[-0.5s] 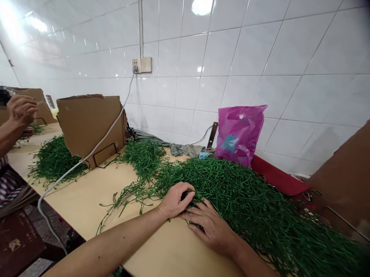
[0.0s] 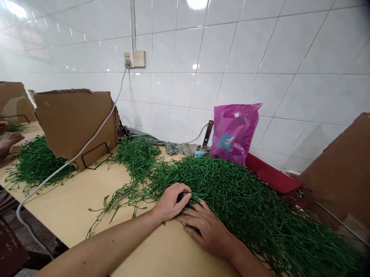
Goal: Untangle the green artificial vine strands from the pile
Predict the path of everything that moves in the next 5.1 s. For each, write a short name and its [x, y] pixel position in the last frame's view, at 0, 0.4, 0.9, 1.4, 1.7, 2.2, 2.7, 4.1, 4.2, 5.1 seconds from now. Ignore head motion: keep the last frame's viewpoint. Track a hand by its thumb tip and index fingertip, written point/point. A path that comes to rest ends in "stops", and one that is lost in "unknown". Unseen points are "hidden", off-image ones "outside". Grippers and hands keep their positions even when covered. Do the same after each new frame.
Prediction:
green artificial vine strands: [185, 195] [183, 192] [184, 186] [185, 187] [184, 186] [188, 187] [184, 182] [190, 196] [189, 195] [187, 190]
left hand: [189, 194]/[191, 196] [187, 189]/[187, 194] [186, 186]/[186, 189] [182, 183]/[180, 186] [183, 184]/[181, 187] [184, 188]/[183, 190] [180, 182]/[175, 188] [187, 194]/[183, 206] [186, 193]/[183, 204] [187, 190]/[182, 202]
right hand: [185, 228]/[171, 219] [185, 234]/[171, 226] [194, 178]/[187, 169] [189, 185]/[186, 184] [185, 186]/[184, 188] [193, 189]/[191, 190] [218, 179]/[211, 178] [218, 178]/[215, 185] [232, 169]/[229, 174] [195, 192]/[191, 198]

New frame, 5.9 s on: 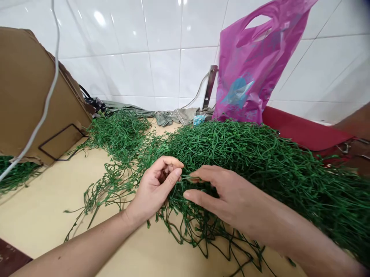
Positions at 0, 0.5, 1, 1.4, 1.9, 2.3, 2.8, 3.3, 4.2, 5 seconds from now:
green artificial vine strands: [184, 176] [188, 171] [188, 169] [185, 172] [185, 171] [184, 172] [185, 175] [187, 165] [173, 166] [188, 170]
left hand: [181, 169]/[181, 169] [181, 173]/[183, 169] [182, 175]/[183, 170] [188, 177]/[183, 174] [183, 175]/[183, 177] [185, 174]/[181, 179] [188, 180]/[184, 184] [181, 165]/[177, 170] [167, 157]/[184, 161] [185, 173]/[187, 175]
right hand: [185, 186]/[186, 187] [195, 169]/[197, 172] [194, 169]/[194, 176] [191, 173]/[190, 183] [192, 176]/[199, 192] [191, 180]/[197, 192] [188, 185]/[200, 199] [203, 158]/[212, 176] [230, 143]/[221, 141] [199, 161]/[198, 151]

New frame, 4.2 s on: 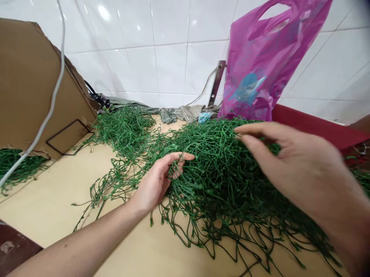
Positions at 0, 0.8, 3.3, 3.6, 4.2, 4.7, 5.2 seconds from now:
green artificial vine strands: [180, 163] [195, 167] [191, 161] [199, 162] [201, 162] [195, 156] [193, 164]
left hand: [173, 154]/[191, 158] [192, 170]/[194, 173] [190, 160]/[188, 171] [196, 171]/[199, 173] [189, 164]/[194, 170] [185, 161]/[194, 160] [190, 168]/[191, 167]
right hand: [240, 141]/[231, 138] [208, 158]/[206, 149] [259, 136]/[258, 138] [197, 164]/[197, 175] [228, 142]/[218, 153] [213, 151]/[206, 160] [198, 169]/[195, 181]

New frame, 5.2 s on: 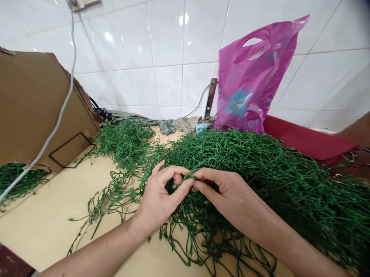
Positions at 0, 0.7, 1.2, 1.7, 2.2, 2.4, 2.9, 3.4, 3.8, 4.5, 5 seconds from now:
green artificial vine strands: [190, 176] [194, 180] [191, 181] [195, 179] [188, 176] [188, 181] [189, 177] [192, 181] [191, 185] [192, 188] [190, 179]
left hand: [187, 180]/[188, 179] [191, 186]/[187, 189] [193, 186]/[190, 184] [196, 184]/[191, 190] [192, 181]/[184, 184] [194, 187]/[183, 187] [185, 175]/[186, 185] [191, 182]/[185, 187] [191, 189]/[186, 194] [198, 191]/[190, 196] [194, 179]/[186, 185]
right hand: [195, 181]/[192, 193] [198, 177]/[201, 189] [199, 185]/[194, 189] [204, 183]/[201, 190] [222, 160]/[218, 165] [194, 183]/[191, 183] [199, 179]/[196, 186] [201, 179]/[195, 185] [201, 187]/[198, 195] [229, 165]/[225, 172] [199, 179]/[192, 182]

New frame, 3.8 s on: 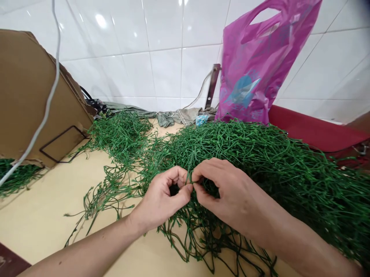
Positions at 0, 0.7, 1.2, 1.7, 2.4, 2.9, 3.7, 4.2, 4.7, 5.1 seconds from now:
green artificial vine strands: [191, 180] [192, 183] [189, 174] [186, 177] [183, 171] [177, 168] [178, 170] [198, 165] [223, 157] [180, 176]
left hand: [191, 184]/[185, 189] [198, 187]/[189, 192] [193, 175]/[185, 180] [188, 172]/[183, 174] [187, 171]/[182, 180] [184, 170]/[181, 177] [175, 160]/[174, 171] [199, 186]/[204, 182] [194, 179]/[198, 169] [178, 163]/[183, 163]
right hand: [201, 182]/[198, 190] [233, 158]/[228, 166] [199, 174]/[192, 177] [199, 177]/[196, 183] [200, 171]/[194, 178] [241, 138]/[237, 127] [210, 174]/[215, 190] [195, 169]/[201, 181] [265, 117]/[259, 139] [206, 159]/[195, 155]

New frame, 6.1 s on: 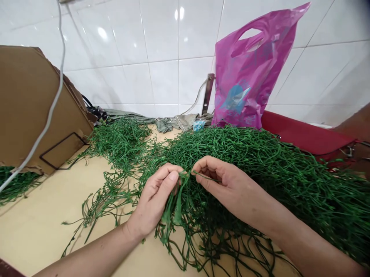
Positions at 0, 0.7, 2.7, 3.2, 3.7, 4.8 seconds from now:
green artificial vine strands: [179, 192] [184, 200] [172, 185] [181, 189] [187, 191] [190, 194]
left hand: [180, 172]/[185, 178] [191, 181]/[188, 195] [171, 159]/[173, 167] [187, 174]/[184, 172] [190, 178]/[187, 185] [197, 183]/[188, 204]
right hand: [196, 175]/[196, 181] [199, 179]/[202, 195] unknown

